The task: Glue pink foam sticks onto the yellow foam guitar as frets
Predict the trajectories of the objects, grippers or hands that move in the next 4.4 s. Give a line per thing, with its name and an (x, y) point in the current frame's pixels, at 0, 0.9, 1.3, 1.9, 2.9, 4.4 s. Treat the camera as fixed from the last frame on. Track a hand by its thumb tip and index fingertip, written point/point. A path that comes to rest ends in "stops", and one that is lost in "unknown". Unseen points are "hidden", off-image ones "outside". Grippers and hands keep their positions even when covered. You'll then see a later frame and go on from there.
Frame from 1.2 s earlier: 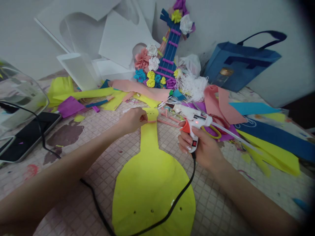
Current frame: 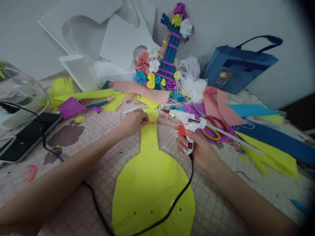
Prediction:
white hot glue gun: (189, 123) (185, 132) (190, 128) (191, 128) (192, 128) (199, 122)
short pink foam stick: (150, 123) (153, 115) (154, 118) (154, 118) (154, 118) (148, 118)
left hand: (146, 121)/(147, 123) (153, 116)/(151, 116) (154, 117)/(153, 119) (154, 118)/(153, 120) (155, 119)/(152, 121) (146, 118)/(145, 119)
right hand: (185, 131)/(178, 130) (176, 141)/(175, 146) (181, 136)/(180, 151) (181, 135)/(180, 151) (183, 135)/(182, 151) (193, 128)/(185, 137)

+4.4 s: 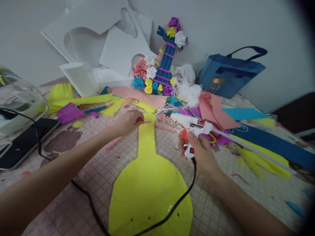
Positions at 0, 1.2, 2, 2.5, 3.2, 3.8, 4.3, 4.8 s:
white hot glue gun: (193, 126) (192, 124) (193, 124) (194, 124) (201, 121) (206, 121) (201, 123) (197, 123)
long pink foam stick: (115, 142) (115, 142) (115, 142) (115, 142) (115, 142) (124, 140) (133, 138) (130, 141)
left hand: (143, 122)/(143, 124) (146, 123)/(145, 127) (145, 129)/(152, 127) (140, 127)/(149, 123) (125, 129)/(123, 127) (164, 120)/(163, 122) (140, 138)/(136, 139) (129, 138)/(130, 139)
right hand: (188, 132)/(181, 141) (188, 132)/(182, 140) (189, 132)/(183, 138) (190, 131)/(184, 137) (197, 128)/(191, 135) (201, 127)/(194, 134) (197, 129)/(191, 135) (194, 130)/(187, 135)

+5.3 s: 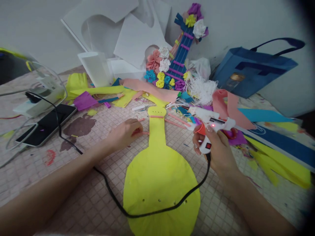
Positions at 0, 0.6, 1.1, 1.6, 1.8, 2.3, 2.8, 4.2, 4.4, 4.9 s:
white hot glue gun: (211, 121) (210, 121) (208, 122) (207, 122) (207, 122) (209, 122) (207, 122) (206, 122) (206, 122) (190, 131)
short pink foam stick: (140, 121) (140, 121) (140, 121) (144, 124) (145, 126) (158, 125) (158, 127) (158, 127) (158, 124) (158, 112)
long pink foam stick: (141, 133) (138, 131) (138, 131) (139, 131) (136, 130) (127, 126) stops
left hand: (143, 133)/(141, 133) (135, 124)/(137, 126) (140, 129)/(139, 129) (141, 130)/(138, 132) (144, 126)/(142, 128) (154, 123)/(155, 126) (155, 124)/(155, 127) (154, 125)/(155, 127) (154, 122)/(155, 124) (159, 113)/(161, 115)
right hand: (206, 127)/(199, 130) (205, 127)/(198, 131) (203, 128)/(196, 132) (203, 129)/(195, 132) (203, 129)/(196, 133) (204, 129)/(198, 135) (203, 129)/(198, 135) (202, 129)/(196, 135) (202, 129)/(195, 135) (184, 140)/(182, 148)

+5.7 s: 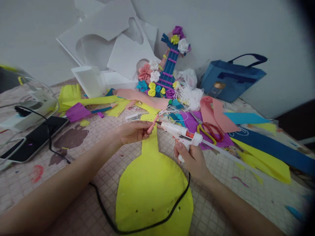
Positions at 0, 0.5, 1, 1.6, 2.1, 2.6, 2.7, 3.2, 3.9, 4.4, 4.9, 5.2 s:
white hot glue gun: (184, 134) (185, 134) (188, 131) (191, 128) (192, 128) (192, 127) (192, 127) (192, 127) (194, 129) (194, 127) (196, 126) (200, 126)
short pink foam stick: (153, 124) (153, 126) (151, 122) (151, 129) (151, 132) stops
left hand: (154, 124)/(155, 126) (154, 126)/(155, 127) (152, 122)/(150, 125) (148, 130)/(149, 131) (148, 132)/(149, 135) (148, 132)/(148, 136) (148, 132)/(148, 136) (145, 131)/(149, 131) (163, 151)/(158, 135) (162, 151)/(159, 135) (150, 137)/(155, 127) (123, 127)/(125, 126)

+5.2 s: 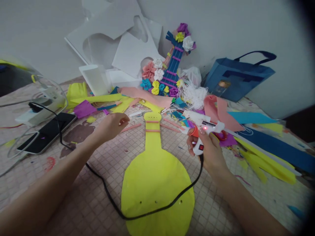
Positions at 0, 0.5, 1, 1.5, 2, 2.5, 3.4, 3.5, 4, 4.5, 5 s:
white hot glue gun: (203, 124) (206, 124) (207, 123) (207, 124) (207, 123) (207, 123) (198, 127) (194, 130) (184, 134) (177, 129) (181, 130)
long pink foam stick: (131, 128) (129, 127) (130, 126) (127, 121) (137, 128) (146, 141) (126, 131) (124, 127) (155, 124) stops
white craft knife: (136, 115) (136, 115) (136, 115) (136, 115) (136, 115) (136, 115) (136, 115) (136, 115) (136, 115) (128, 110) (120, 105)
left hand: (128, 123)/(129, 124) (125, 129)/(125, 131) (129, 129)/(128, 129) (129, 125)/(127, 127) (137, 132)/(136, 131) (145, 143)/(144, 144) (126, 136)/(126, 133) (128, 142)/(128, 140) (144, 154)/(143, 146) (134, 116)/(136, 113) (135, 116)/(137, 115)
right hand: (199, 129)/(193, 135) (201, 129)/(193, 133) (201, 128)/(194, 132) (201, 129)/(194, 133) (204, 128)/(195, 133) (204, 127)/(196, 133) (196, 128)/(191, 131) (194, 130)/(189, 133) (184, 136)/(179, 139) (178, 133)/(173, 140) (182, 133)/(177, 136)

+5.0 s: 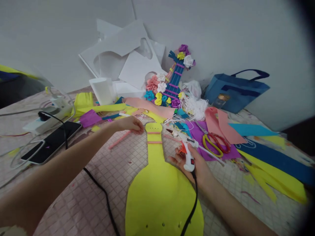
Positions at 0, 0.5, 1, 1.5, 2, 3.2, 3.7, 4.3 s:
white hot glue gun: (186, 142) (190, 141) (193, 140) (193, 141) (190, 141) (169, 123) (186, 135) (190, 139)
yellow foam guitar: (162, 199) (162, 199) (162, 199) (162, 199) (162, 199) (142, 166) stops
long pink foam stick: (121, 138) (121, 138) (121, 138) (121, 138) (121, 138) (121, 138) (121, 138) (150, 123)
left hand: (139, 126)/(142, 125) (144, 117)/(150, 117) (143, 113)/(146, 113) (136, 122)/(137, 122) (146, 137)/(144, 135) (133, 137)/(132, 131) (130, 146)/(131, 141) (143, 119)/(146, 119)
right hand: (187, 145)/(182, 147) (191, 143)/(184, 146) (195, 142)/(188, 148) (194, 143)/(188, 147) (192, 143)/(187, 143) (169, 123)/(166, 127) (189, 138)/(184, 140) (192, 143)/(184, 147)

